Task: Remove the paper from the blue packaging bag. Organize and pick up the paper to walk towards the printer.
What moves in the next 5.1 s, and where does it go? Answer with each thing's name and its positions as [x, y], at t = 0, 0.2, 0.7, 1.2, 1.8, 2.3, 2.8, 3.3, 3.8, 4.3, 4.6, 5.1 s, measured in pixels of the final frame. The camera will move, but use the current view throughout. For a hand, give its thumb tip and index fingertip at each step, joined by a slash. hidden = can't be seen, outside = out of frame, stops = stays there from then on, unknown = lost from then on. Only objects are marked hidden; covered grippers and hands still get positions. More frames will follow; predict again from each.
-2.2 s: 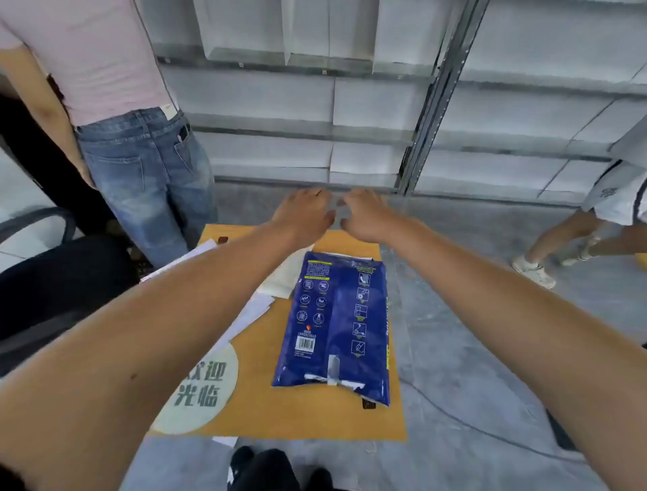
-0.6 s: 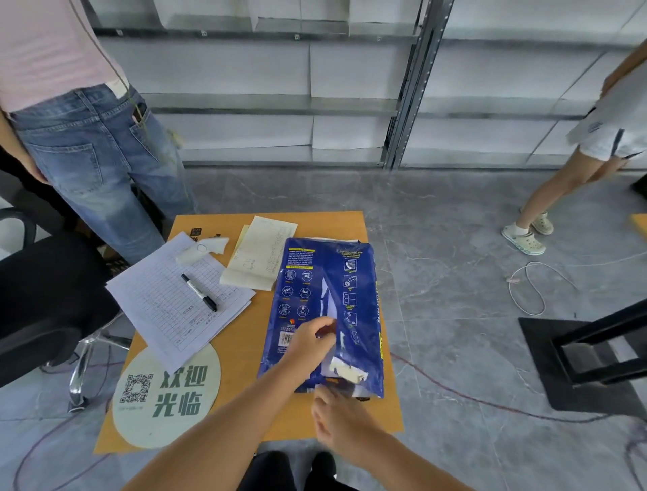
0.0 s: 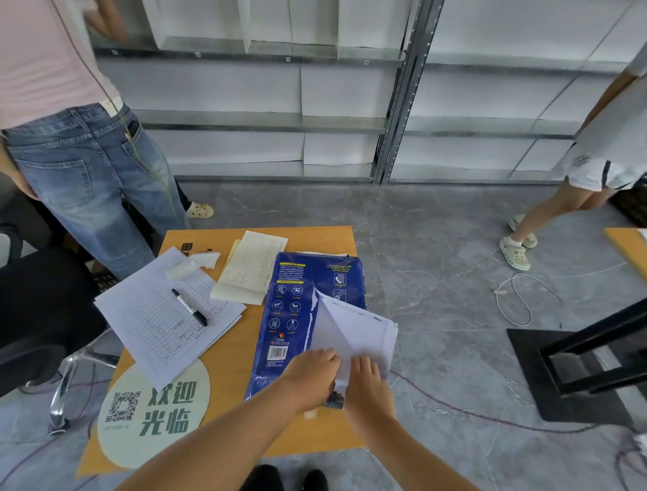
blue packaging bag: [303, 312] [311, 299] [312, 290] [314, 286] [313, 286] [313, 286] [313, 286] [313, 286] [313, 286] [313, 286] [313, 286] hidden
stack of blank white paper: hidden [317, 351] [317, 351] [317, 351] [312, 351] [316, 362] [316, 355] [315, 380] outside outside hidden hidden
left hand: [326, 374]/[333, 363] [286, 360]/[287, 359] [257, 392]/[263, 385] [256, 385]/[261, 393] [258, 391]/[261, 385] [264, 383]/[265, 389] [289, 372]/[289, 362] [279, 408]/[281, 388] [238, 470]/[253, 450] outside outside unknown
right hand: [353, 385]/[353, 358] [371, 382]/[372, 368] [367, 387]/[370, 396] [365, 384]/[357, 389] [365, 376]/[361, 390] [361, 380]/[355, 384] [352, 371]/[354, 370] [355, 406]/[357, 387] outside outside unknown

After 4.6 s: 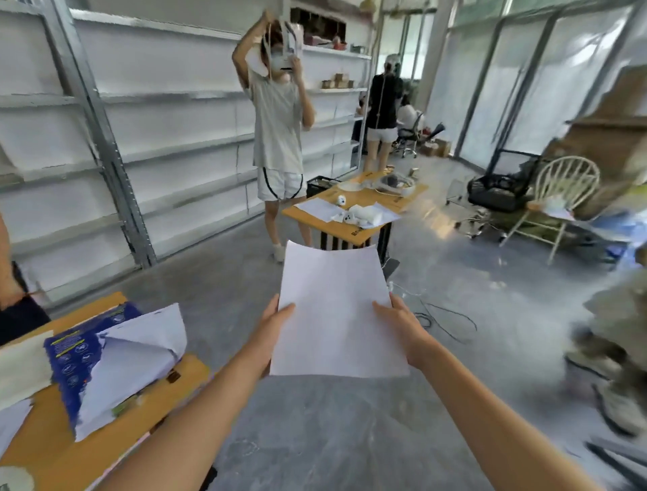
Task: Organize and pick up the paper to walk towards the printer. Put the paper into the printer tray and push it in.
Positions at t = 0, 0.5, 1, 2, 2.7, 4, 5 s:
stack of blank white paper: [336, 310] [526, 388] outside hidden hidden hidden hidden
left hand: [296, 309]/[301, 297] [461, 349]/[469, 337] outside unknown
right hand: [372, 306]/[370, 297] [572, 414]/[570, 396] outside unknown

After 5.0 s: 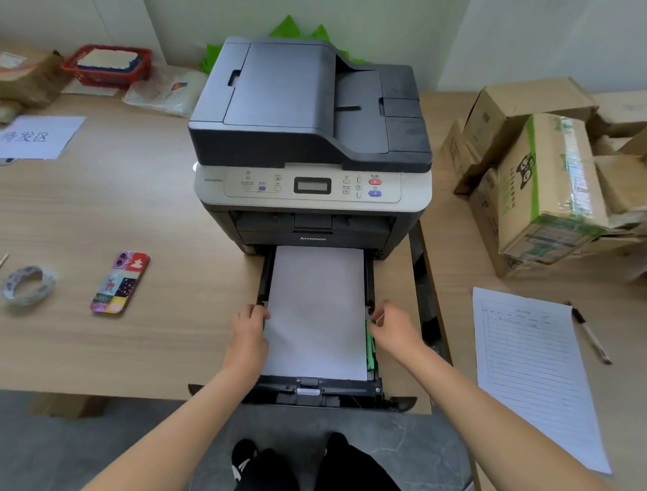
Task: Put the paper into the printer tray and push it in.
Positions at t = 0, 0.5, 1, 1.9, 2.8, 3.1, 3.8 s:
black printer paper tray: [316, 336] [311, 352] [308, 356] [307, 310] [312, 255] stops
left hand: [253, 345]/[264, 321] [250, 341]/[257, 327] [313, 414]/[305, 373] [283, 350]/[283, 352] [271, 267]/[283, 264] [270, 266]/[281, 267] [291, 232]/[293, 238]
right hand: [370, 324]/[374, 316] [375, 343]/[375, 324] [368, 339]/[368, 327] [357, 346]/[357, 365] [341, 274]/[353, 269] [340, 269]/[350, 264] [334, 248]/[335, 253]

